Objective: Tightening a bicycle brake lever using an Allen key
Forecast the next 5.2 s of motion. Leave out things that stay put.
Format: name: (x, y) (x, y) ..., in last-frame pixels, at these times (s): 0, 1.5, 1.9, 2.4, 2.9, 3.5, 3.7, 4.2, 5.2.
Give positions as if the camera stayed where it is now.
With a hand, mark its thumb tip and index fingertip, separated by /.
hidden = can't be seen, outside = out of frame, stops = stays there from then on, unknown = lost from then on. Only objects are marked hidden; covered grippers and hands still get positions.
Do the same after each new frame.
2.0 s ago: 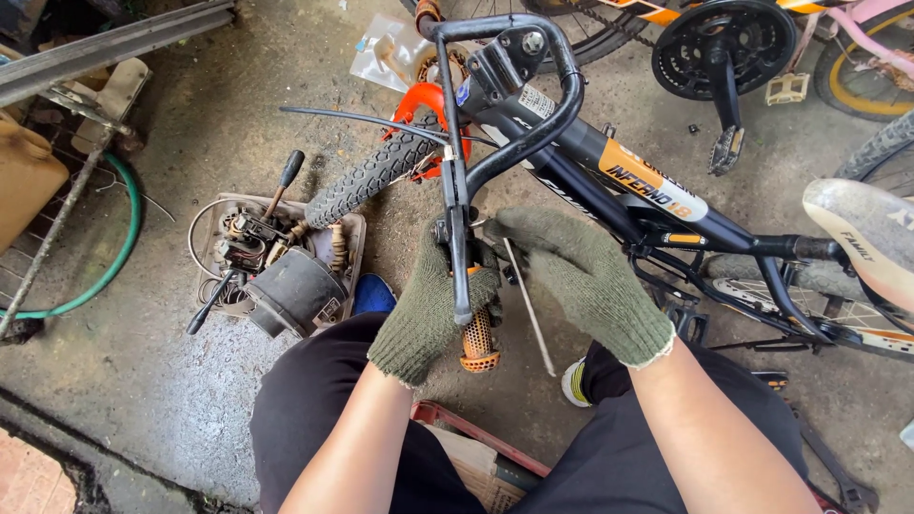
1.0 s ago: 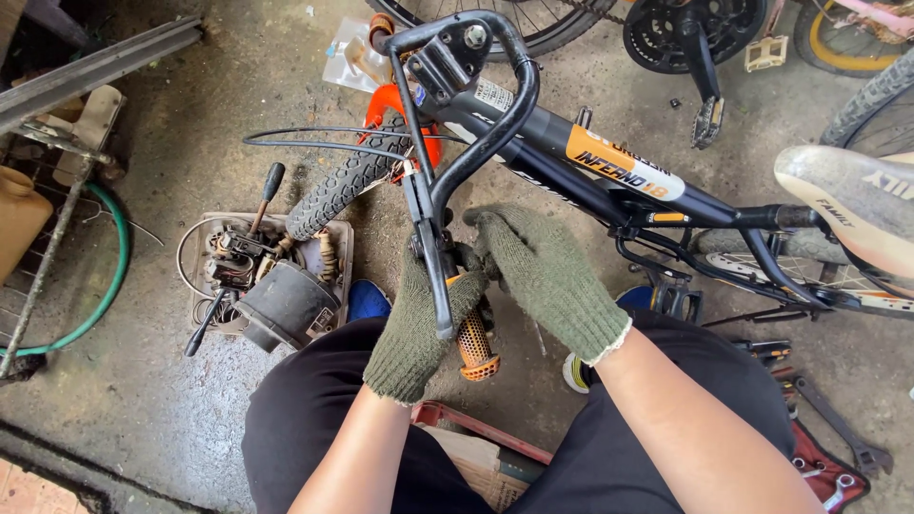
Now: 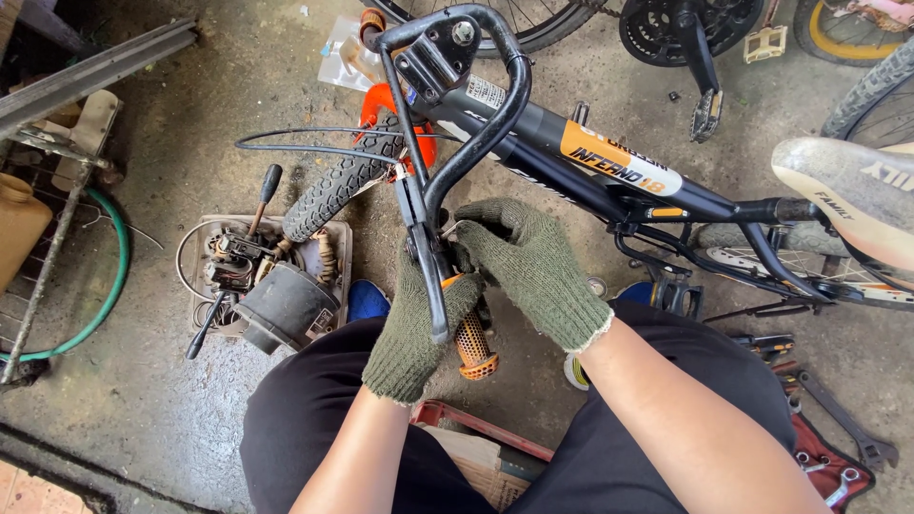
long silver Allen key: (493, 257) (507, 313) (491, 291) (480, 292) (481, 282) (532, 215) (611, 231) (499, 231) (559, 179)
left hand: (439, 340)/(429, 324) (474, 301)/(447, 263) (476, 306)/(447, 263) (475, 302)/(452, 250) (477, 300)/(448, 229) (479, 289)/(456, 224) (462, 292)/(446, 240) (432, 310)/(427, 269) (504, 284)/(507, 234)
right hand: (459, 216)/(459, 214) (459, 236)/(461, 230) (461, 235)/(456, 217) (456, 244)/(447, 229) (465, 247)/(458, 237) (560, 169)/(566, 130) (678, 135)/(710, 78) (491, 208)/(481, 204) (527, 186)/(523, 217)

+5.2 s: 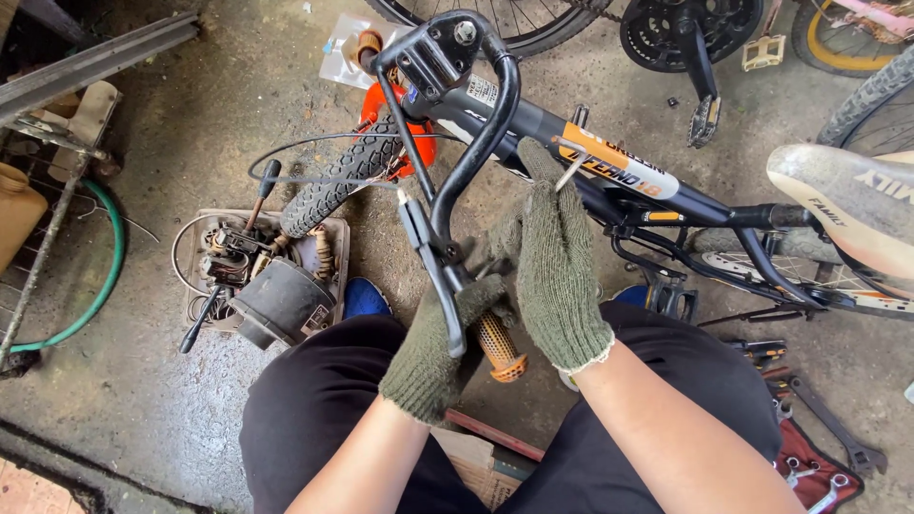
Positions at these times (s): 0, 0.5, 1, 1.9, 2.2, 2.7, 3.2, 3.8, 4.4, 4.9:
long silver Allen key: (563, 183) (564, 158) (497, 271) (499, 303) (497, 306) (493, 311) (489, 311) (484, 304) (498, 233) (496, 204)
black bicycle handlebar with orange grips and brake lever: (496, 121) (481, 120) (467, 117) (492, 124) (501, 124) (518, 125) (526, 118) (527, 115) (534, 113) (546, 116)
left hand: (506, 286)/(509, 236) (493, 273)/(504, 263) (473, 265)/(492, 257) (431, 260)/(464, 251) (429, 256)/(465, 246) (452, 246)/(480, 232) (436, 268)/(452, 254) (448, 249)/(465, 252) (479, 263)/(469, 257) (437, 235)/(450, 242)
right hand: (530, 189)/(526, 220) (576, 172)/(556, 163) (476, 252)/(461, 213) (455, 250)/(446, 227) (453, 247)/(447, 244) (473, 258)/(464, 229) (488, 277)/(470, 230) (485, 336)/(473, 321) (467, 214)/(475, 219) (529, 187)/(521, 165)

